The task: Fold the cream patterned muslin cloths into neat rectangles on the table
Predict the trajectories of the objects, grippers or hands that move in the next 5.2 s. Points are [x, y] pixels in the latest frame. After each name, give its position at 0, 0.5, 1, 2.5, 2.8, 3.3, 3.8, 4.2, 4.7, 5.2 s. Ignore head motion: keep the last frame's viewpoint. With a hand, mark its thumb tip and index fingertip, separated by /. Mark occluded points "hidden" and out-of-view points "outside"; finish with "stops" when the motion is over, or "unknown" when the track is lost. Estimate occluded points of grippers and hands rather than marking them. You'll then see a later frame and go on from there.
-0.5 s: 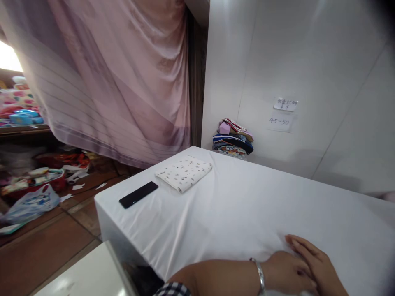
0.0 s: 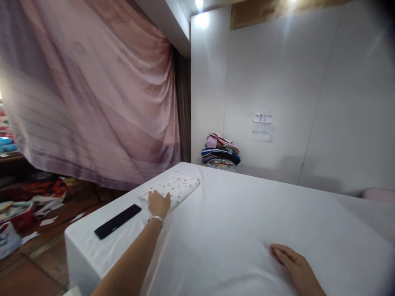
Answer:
cream muslin cloth with small tropical print: [175, 188] [212, 205] [265, 229] [242, 232] [267, 229] [268, 232] [265, 231] [265, 227] [262, 204] [256, 214]
right hand: [276, 249]/[271, 247] [274, 246]/[269, 246] [310, 238]/[295, 232] [289, 249]/[288, 232] [347, 250]/[350, 243] [303, 270]/[296, 252] [301, 268]/[297, 267] [337, 280]/[328, 284] [311, 155]/[307, 150] [289, 267]/[285, 274]

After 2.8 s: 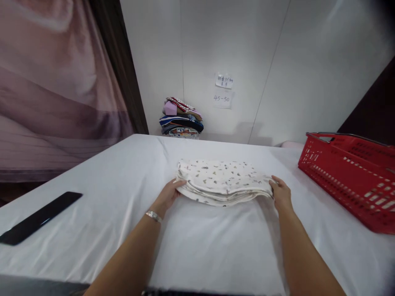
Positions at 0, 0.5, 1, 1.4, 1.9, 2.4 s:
cream muslin cloth with small tropical print: [222, 181] [223, 183] [221, 183] [220, 181] [218, 165] [215, 174]
left hand: [185, 181]/[186, 177] [195, 190]/[194, 179] [191, 191]/[192, 194] [184, 185]/[185, 185] [202, 107]/[198, 106] [177, 181]/[175, 180]
right hand: [267, 180]/[270, 176] [244, 199]/[240, 190] [242, 199]/[240, 199] [261, 198]/[256, 202] [257, 118]/[254, 114] [236, 201]/[233, 206]

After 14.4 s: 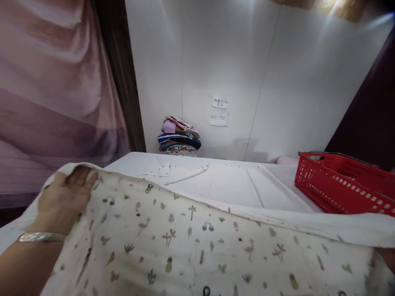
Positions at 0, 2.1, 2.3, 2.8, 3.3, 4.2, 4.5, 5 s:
cream muslin cloth with small tropical print: hidden [199, 216] [200, 214] [188, 211] [171, 213] [171, 209] [175, 208] [173, 212]

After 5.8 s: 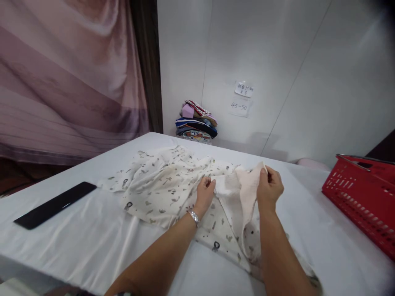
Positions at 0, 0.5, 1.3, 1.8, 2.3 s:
left hand: [215, 180]/[212, 185] [219, 181]/[216, 184] [220, 181]/[223, 184] stops
right hand: [259, 171]/[257, 167] [223, 184]/[219, 183] [223, 183]/[222, 183] [226, 181]/[221, 185] [223, 183]/[220, 181]

